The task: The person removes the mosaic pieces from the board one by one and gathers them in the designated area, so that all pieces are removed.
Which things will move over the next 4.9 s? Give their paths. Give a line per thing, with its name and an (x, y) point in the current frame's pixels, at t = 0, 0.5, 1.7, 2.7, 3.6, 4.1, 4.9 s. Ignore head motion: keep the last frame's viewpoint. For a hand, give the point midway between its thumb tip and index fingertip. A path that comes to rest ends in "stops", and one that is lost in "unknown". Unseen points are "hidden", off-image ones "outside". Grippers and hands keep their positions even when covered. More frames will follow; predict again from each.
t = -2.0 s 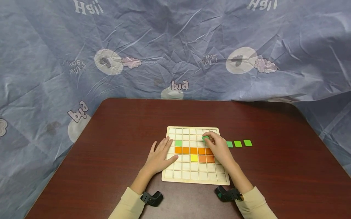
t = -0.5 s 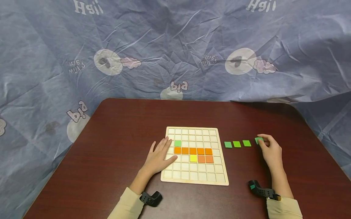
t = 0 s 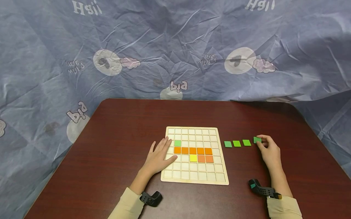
right hand: (262, 138) (262, 140) (262, 138) (242, 132) (193, 136) (185, 138) (184, 141)

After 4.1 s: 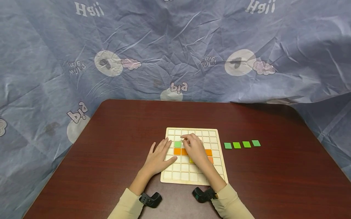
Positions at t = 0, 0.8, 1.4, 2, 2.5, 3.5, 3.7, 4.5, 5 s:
light green square tile: (178, 144) (178, 144) (178, 144) (178, 144) (178, 144) (178, 146) (178, 146) (186, 142) (205, 140)
right hand: (185, 139) (184, 142) (184, 143) (184, 143) (184, 143) (182, 146) (182, 146) (189, 140) (208, 139)

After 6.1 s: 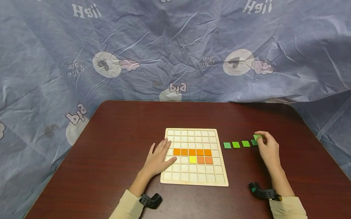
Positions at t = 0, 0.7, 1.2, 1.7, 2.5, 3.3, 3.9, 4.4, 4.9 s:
light green square tile: (257, 137) (265, 140) stops
right hand: (262, 135) (269, 139) (269, 139) (270, 139) (269, 138) (268, 139) (266, 132) (245, 130) (222, 141)

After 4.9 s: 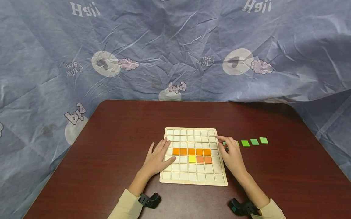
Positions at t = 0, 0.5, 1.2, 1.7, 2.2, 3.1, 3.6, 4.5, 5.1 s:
orange square tile: (207, 152) (207, 152) (207, 152) (207, 152) (207, 152) (208, 153) (209, 152) (211, 149) (222, 148)
right hand: (221, 141) (214, 147) (213, 151) (212, 151) (213, 152) (213, 154) (213, 153) (214, 149) (226, 148)

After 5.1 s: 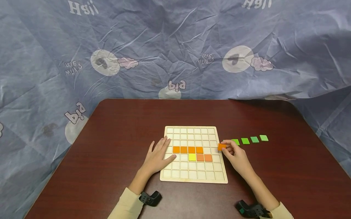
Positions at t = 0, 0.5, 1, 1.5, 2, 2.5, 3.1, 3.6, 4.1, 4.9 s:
orange square tile: (222, 147) (231, 147) (230, 150) stops
right hand: (225, 147) (235, 147) (233, 150) (233, 149) (235, 148) (229, 145) (208, 145) (205, 150) stops

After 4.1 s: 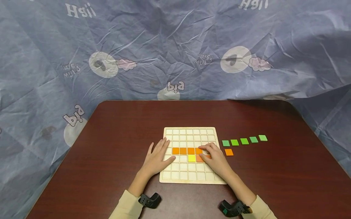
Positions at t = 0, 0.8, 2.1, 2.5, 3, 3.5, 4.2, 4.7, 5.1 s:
orange square tile: (199, 151) (200, 151) (226, 148) (239, 147) (239, 150) stops
right hand: (203, 152) (204, 153) (229, 147) (242, 147) (242, 149) (241, 150) (241, 150) (243, 149) (242, 147)

